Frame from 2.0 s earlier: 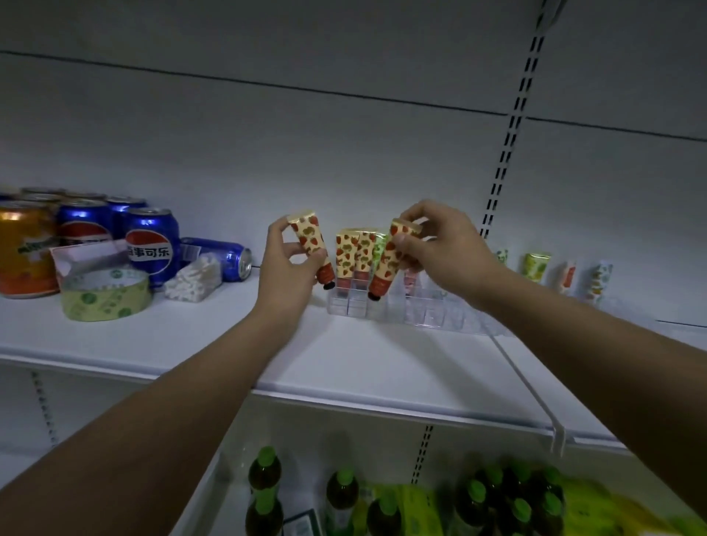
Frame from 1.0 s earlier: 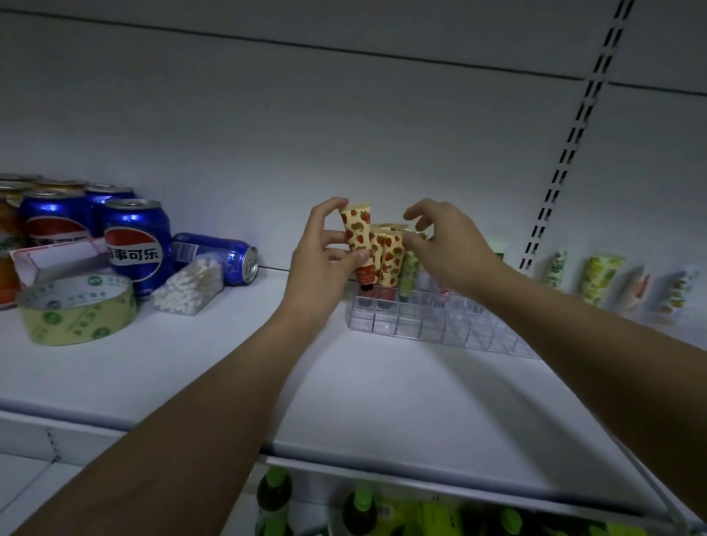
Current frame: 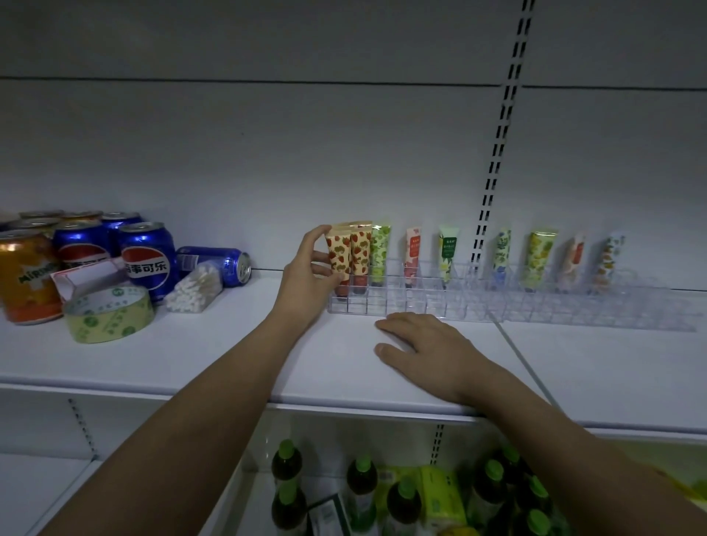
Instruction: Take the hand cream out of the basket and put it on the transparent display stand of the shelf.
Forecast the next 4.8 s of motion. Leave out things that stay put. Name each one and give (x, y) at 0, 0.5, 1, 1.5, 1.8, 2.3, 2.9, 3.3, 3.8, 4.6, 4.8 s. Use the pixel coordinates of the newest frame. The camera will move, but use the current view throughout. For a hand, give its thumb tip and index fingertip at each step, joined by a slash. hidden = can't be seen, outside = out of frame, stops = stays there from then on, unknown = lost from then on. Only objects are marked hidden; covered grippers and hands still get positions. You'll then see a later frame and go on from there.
strawberry-print hand cream tube: hidden hidden hidden hidden hidden hidden outside outside outside (361, 479) (345, 390)
strawberry-print hand cream tube: hidden hidden hidden hidden hidden hidden hidden outside outside (413, 533) (403, 478)
left hand: (339, 273)/(328, 225) (333, 278)/(320, 265) (317, 431)/(315, 426) outside outside outside outside outside outside (365, 462)/(362, 458) (351, 365)/(356, 352)
right hand: (376, 343)/(374, 318) (382, 339)/(382, 323) (388, 418)/(399, 426) outside outside outside outside outside outside (404, 530)/(403, 506) (395, 459)/(395, 451)

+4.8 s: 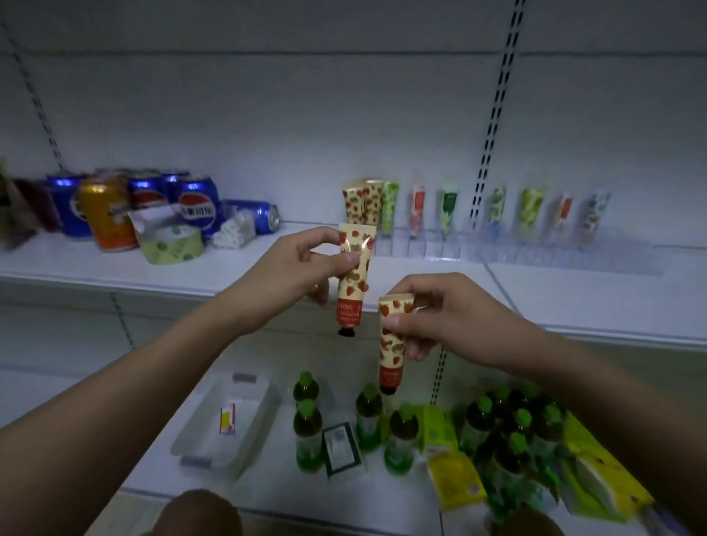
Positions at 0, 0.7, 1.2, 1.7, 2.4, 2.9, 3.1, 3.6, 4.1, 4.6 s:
strawberry-print hand cream tube: (352, 279) (338, 204) (346, 208) (353, 216) stops
strawberry-print hand cream tube: (392, 343) (368, 218) (373, 192) (371, 200) (370, 216) stops
left hand: (356, 256)/(361, 253) (334, 192)/(335, 184) (344, 201)/(343, 190) (353, 221)/(347, 201) (350, 219)/(336, 200) (321, 272)/(318, 264) (300, 352)/(306, 347) outside outside outside
right hand: (385, 322)/(386, 318) (373, 187)/(369, 189) (381, 160)/(373, 163) (377, 170)/(370, 172) (388, 186)/(389, 188) (351, 282)/(368, 296) (337, 371)/(349, 386) outside outside outside

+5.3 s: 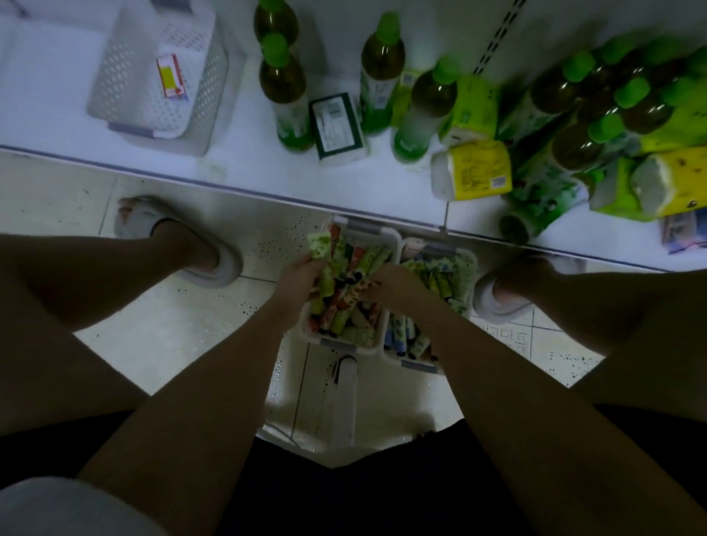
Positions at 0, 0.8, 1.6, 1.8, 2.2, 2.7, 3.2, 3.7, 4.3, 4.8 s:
green patterned hand cream tube: (323, 265) outside hidden hidden hidden hidden hidden hidden hidden hidden
strawberry-print hand cream tube: (350, 296) (507, 13) hidden hidden hidden hidden hidden hidden hidden hidden
right hand: (364, 292)/(380, 301) outside unknown

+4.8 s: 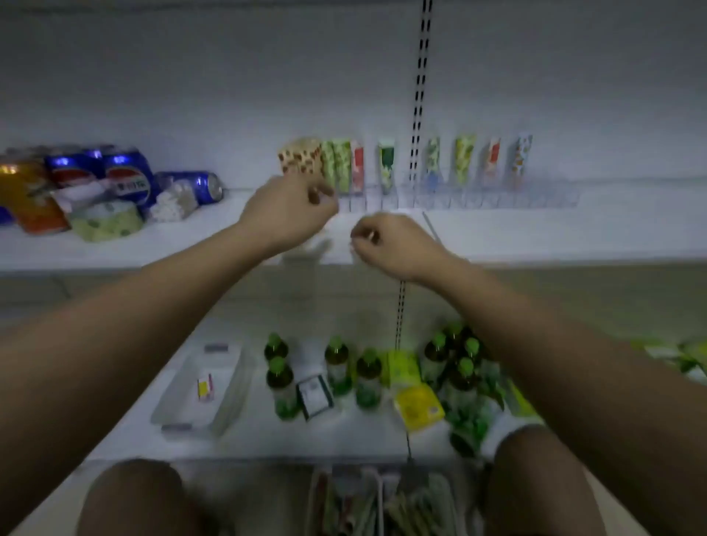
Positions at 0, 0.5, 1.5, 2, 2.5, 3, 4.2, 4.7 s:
green patterned hand cream tube: hidden hidden hidden hidden outside (315, 478) (282, 167) (311, 131)
green patterned hand cream tube: hidden hidden hidden hidden hidden (340, 491) (356, 193) (359, 146)
left hand: (335, 196)/(336, 189) (314, 420)/(317, 420) outside outside (331, 534)/(315, 528) (318, 455)/(315, 466) (285, 149)/(287, 138) (311, 103)/(313, 99)
right hand: (355, 238)/(353, 241) (347, 427)/(351, 438) outside outside outside (353, 469)/(356, 474) (352, 149)/(346, 155) (355, 109)/(351, 114)

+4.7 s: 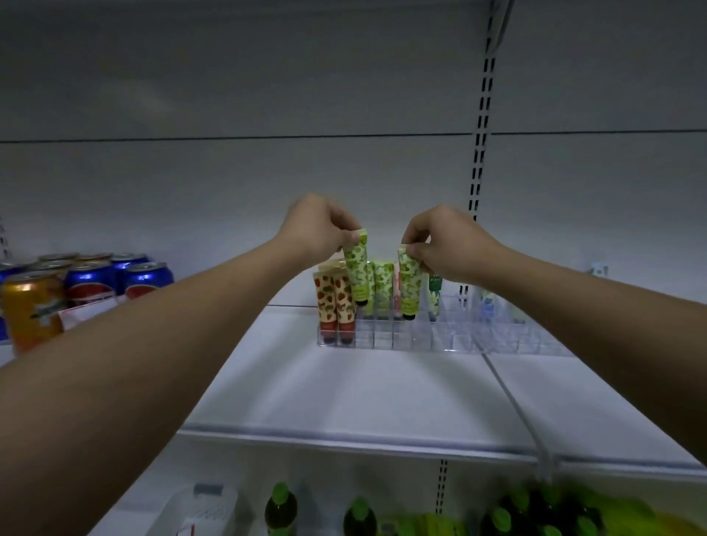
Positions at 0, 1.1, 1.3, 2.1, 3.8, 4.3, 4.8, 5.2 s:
green patterned hand cream tube: (358, 267) (368, 291) (365, 300) stops
green patterned hand cream tube: (410, 282) (404, 277) (408, 273) (383, 292) hidden hidden hidden hidden
left hand: (359, 236)/(360, 232) (369, 265)/(371, 257) (378, 250)/(382, 242) (379, 371)/(377, 352) outside unknown
right hand: (407, 244)/(403, 247) (406, 243)/(401, 246) (411, 241)/(406, 246) (386, 262)/(380, 264) outside outside outside outside

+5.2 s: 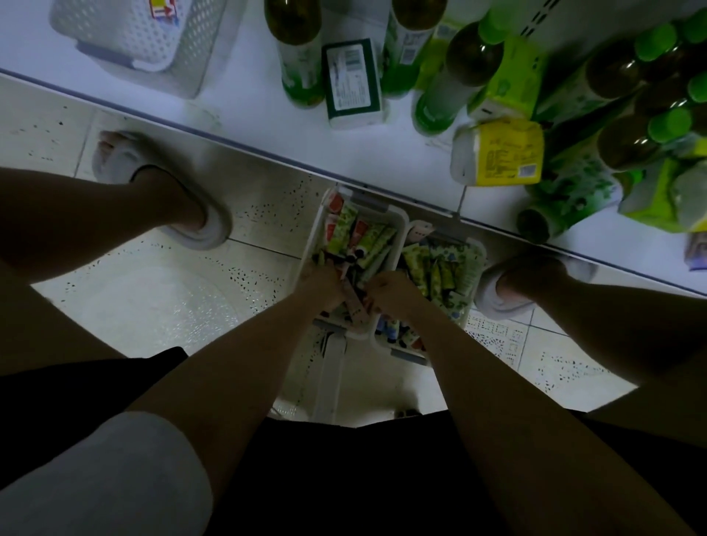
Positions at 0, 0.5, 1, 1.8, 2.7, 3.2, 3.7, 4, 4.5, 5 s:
green patterned hand cream tube: hidden (310, 253) (287, 238) (370, 131) hidden hidden hidden hidden hidden hidden
green patterned hand cream tube: (342, 230) (342, 230) (339, 226) (426, 157) hidden hidden hidden hidden hidden hidden
left hand: (346, 285)/(336, 272) (306, 252)/(310, 241) (288, 239)/(288, 221) (372, 117)/(419, 51) unknown
right hand: (369, 286)/(367, 293) (353, 237)/(354, 243) (322, 232)/(336, 233) (426, 124)/(423, 157) unknown

